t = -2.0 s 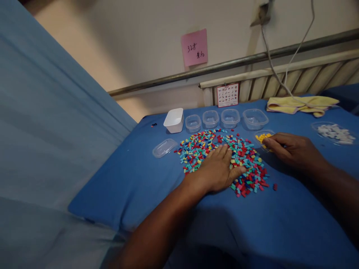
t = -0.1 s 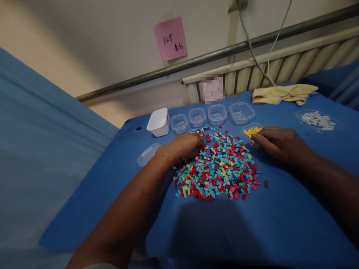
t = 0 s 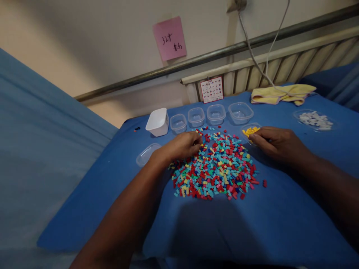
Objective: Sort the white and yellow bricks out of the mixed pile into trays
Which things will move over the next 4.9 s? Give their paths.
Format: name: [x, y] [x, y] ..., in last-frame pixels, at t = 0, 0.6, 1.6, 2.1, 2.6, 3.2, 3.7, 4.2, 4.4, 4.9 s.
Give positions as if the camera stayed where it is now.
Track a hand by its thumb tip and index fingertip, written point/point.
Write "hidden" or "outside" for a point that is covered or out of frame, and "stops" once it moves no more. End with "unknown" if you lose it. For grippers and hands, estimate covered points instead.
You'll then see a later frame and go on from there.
pile of mixed colored bricks: [215, 165] [215, 165] [215, 165] [211, 166] [199, 168] stops
small yellow brick: hidden hidden hidden hidden hidden hidden hidden [204, 148] [218, 153] [224, 156]
left hand: [202, 147]/[202, 149] [235, 151]/[226, 146] [169, 136]/[170, 131] [211, 159]/[201, 144] [169, 145]/[173, 147] [172, 146]/[177, 143] [177, 152]/[184, 155] [207, 150]/[204, 146] [225, 155]/[221, 152] [229, 160]/[225, 155]
right hand: [251, 139]/[252, 145] [232, 155]/[223, 154] [263, 138]/[261, 138] [252, 146]/[249, 145] [243, 153]/[248, 159] [243, 154]/[249, 160] [243, 154]/[250, 161] [232, 162]/[228, 153] [225, 167]/[220, 158] [231, 161]/[224, 159]

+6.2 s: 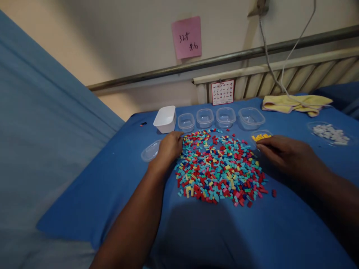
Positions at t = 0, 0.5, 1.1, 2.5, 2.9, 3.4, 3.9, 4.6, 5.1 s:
small yellow brick: hidden hidden hidden hidden hidden hidden [195, 144] [219, 156] [230, 163]
left hand: [182, 138]/[186, 135] [183, 141]/[186, 140] [185, 140]/[187, 138] [195, 153]/[201, 152] [180, 151]/[186, 151] [181, 151]/[186, 151] [194, 149]/[192, 149] [218, 159]/[219, 157] [230, 166]/[230, 167]
right hand: [259, 148]/[256, 148] [251, 156]/[247, 158] [249, 158]/[247, 160] [257, 150]/[254, 150] [259, 153]/[254, 150] [248, 166]/[239, 166] [249, 167]/[250, 169] [246, 161]/[244, 164] [231, 166]/[230, 166]

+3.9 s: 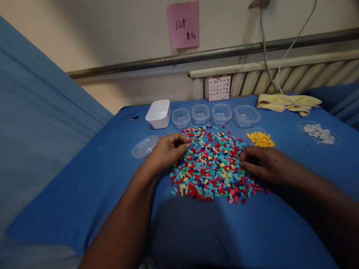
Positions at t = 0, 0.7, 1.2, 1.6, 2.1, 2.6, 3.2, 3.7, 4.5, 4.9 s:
small yellow brick: [190, 142] [214, 155] [225, 162] [227, 162] [227, 152] hidden hidden hidden hidden hidden
left hand: [188, 147]/[187, 146] [213, 157]/[214, 155] [225, 165]/[225, 165] [225, 164]/[226, 166] [222, 161]/[226, 156] [192, 141]/[193, 135] [221, 161]/[211, 144] [190, 146]/[192, 144] [193, 131]/[195, 131] [193, 142]/[194, 145]
right hand: [243, 165]/[244, 167] [240, 160]/[239, 162] [227, 164]/[225, 164] [224, 164]/[224, 163] [231, 153]/[230, 153] [261, 137]/[256, 136] [256, 139]/[250, 139] [246, 147]/[239, 146] [244, 150]/[239, 150] [243, 152]/[238, 152]

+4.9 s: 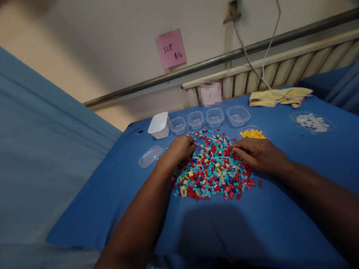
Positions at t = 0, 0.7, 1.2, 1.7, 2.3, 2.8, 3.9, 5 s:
small yellow brick: hidden [200, 140] [219, 151] [228, 147] hidden hidden hidden hidden
left hand: [192, 147]/[194, 150] [201, 144]/[199, 146] [227, 152]/[223, 153] [223, 156]/[225, 159] [261, 209]/[257, 191] [240, 234]/[239, 192] [223, 196]/[216, 168] [178, 150]/[173, 144]
right hand: [235, 151]/[232, 152] [233, 151]/[228, 151] [224, 158]/[220, 155] [233, 149]/[229, 149] [253, 133]/[253, 132] [250, 132]/[258, 125] [248, 141]/[259, 128] [249, 143]/[260, 137]

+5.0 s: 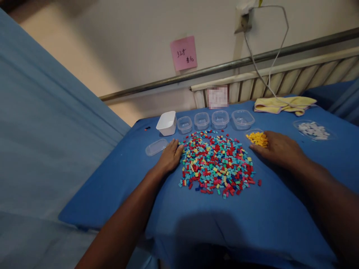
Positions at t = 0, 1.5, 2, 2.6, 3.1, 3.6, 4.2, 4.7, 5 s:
clear tray of yellow bricks: [257, 138] [278, 129] [285, 129] [288, 131] [291, 132] stops
clear plastic lid: [156, 147] [156, 147] [156, 147] [156, 147] [156, 147] [158, 144] [165, 144] [158, 142] [159, 142]
pile of mixed colored bricks: [217, 163] [211, 160] [211, 160] [214, 161] [210, 159] [214, 164] stops
left hand: [183, 145]/[178, 141] [189, 141]/[190, 137] [190, 142]/[191, 138] [197, 149]/[197, 141] [219, 176]/[214, 153] [167, 146]/[164, 136] [166, 149]/[162, 146] [162, 145]/[153, 140] [162, 145]/[157, 142]
right hand: [250, 144]/[262, 140] [274, 134]/[288, 131] [280, 134]/[296, 133] [266, 132]/[270, 126] [218, 175]/[210, 155] [240, 147]/[232, 142] [243, 144]/[236, 144] [242, 146]/[236, 145] [241, 147]/[235, 146]

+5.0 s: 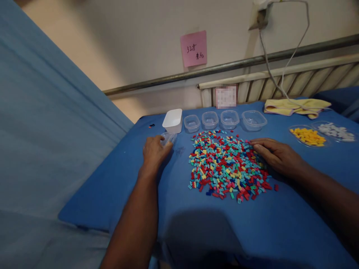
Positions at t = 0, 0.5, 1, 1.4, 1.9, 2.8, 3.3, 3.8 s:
clear plastic lid: [168, 140] [165, 139] [171, 129] [242, 143] [277, 140] [285, 140] stops
pile of mixed colored bricks: [227, 165] [227, 165] [227, 165] [227, 165] [227, 163] [223, 162] [221, 161] [227, 163]
left hand: [169, 143]/[163, 140] [165, 142]/[162, 143] [169, 138]/[169, 133] [239, 166]/[241, 150] [217, 155]/[212, 143] [226, 150]/[217, 138] [221, 165]/[213, 148] [247, 165]/[233, 145]
right hand: [255, 148]/[248, 146] [255, 148]/[249, 150] [256, 149]/[250, 149] [244, 152]/[234, 148] [286, 136]/[289, 128] [235, 170]/[228, 149] [222, 177]/[217, 153] [255, 141]/[244, 135]

